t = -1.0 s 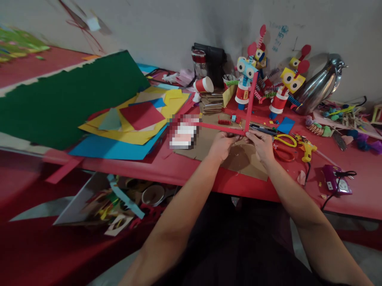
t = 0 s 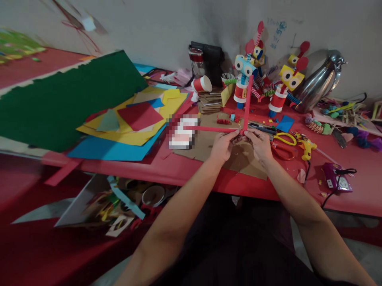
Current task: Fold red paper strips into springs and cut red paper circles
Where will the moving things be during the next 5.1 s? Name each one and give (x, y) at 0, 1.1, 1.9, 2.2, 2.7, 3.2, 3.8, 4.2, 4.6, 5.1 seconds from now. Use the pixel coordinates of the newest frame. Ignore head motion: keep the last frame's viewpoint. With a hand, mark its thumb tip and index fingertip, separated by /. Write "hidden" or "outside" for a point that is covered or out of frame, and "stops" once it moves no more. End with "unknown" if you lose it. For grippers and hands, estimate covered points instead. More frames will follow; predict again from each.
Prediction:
right hand: (244, 131)/(242, 133) (243, 133)/(242, 132) (240, 134)/(241, 134) (242, 133)/(242, 133) (242, 131)/(246, 138) (237, 135)/(240, 134) (243, 134)/(239, 134) stops

